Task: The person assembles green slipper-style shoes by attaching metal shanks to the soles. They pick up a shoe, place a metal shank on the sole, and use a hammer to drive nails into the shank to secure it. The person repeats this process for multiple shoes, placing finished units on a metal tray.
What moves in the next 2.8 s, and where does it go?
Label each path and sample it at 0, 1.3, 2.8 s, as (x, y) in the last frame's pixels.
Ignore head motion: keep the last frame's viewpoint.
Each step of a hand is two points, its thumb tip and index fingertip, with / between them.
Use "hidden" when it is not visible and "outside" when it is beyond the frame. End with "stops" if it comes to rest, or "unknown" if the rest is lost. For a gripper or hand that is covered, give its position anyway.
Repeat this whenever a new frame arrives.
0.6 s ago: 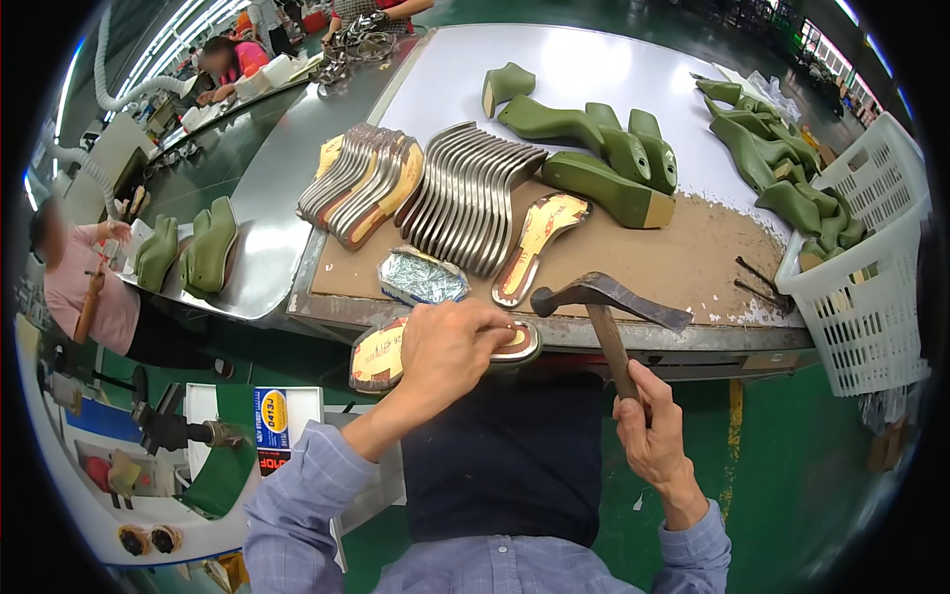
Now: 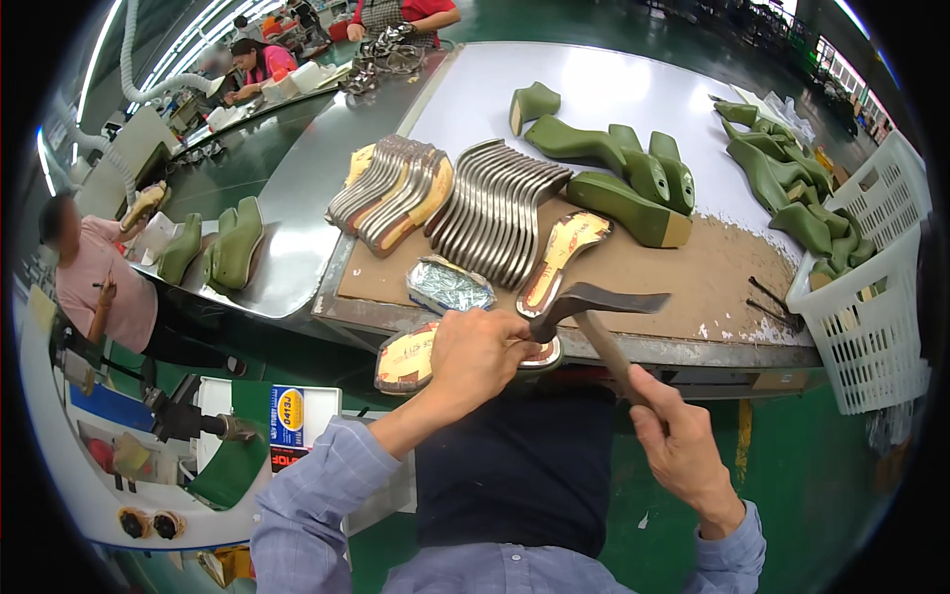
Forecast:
wooden-handled hammer: (597, 333) (793, 224) (702, 288)
green shoe last with insole: (463, 356) (468, 355) (282, 204)
left hand: (534, 350)/(525, 335) (513, 375)/(492, 332) (272, 224)/(252, 216)
right hand: (635, 416)/(635, 374) (752, 379)/(780, 329) (700, 338)/(698, 319)

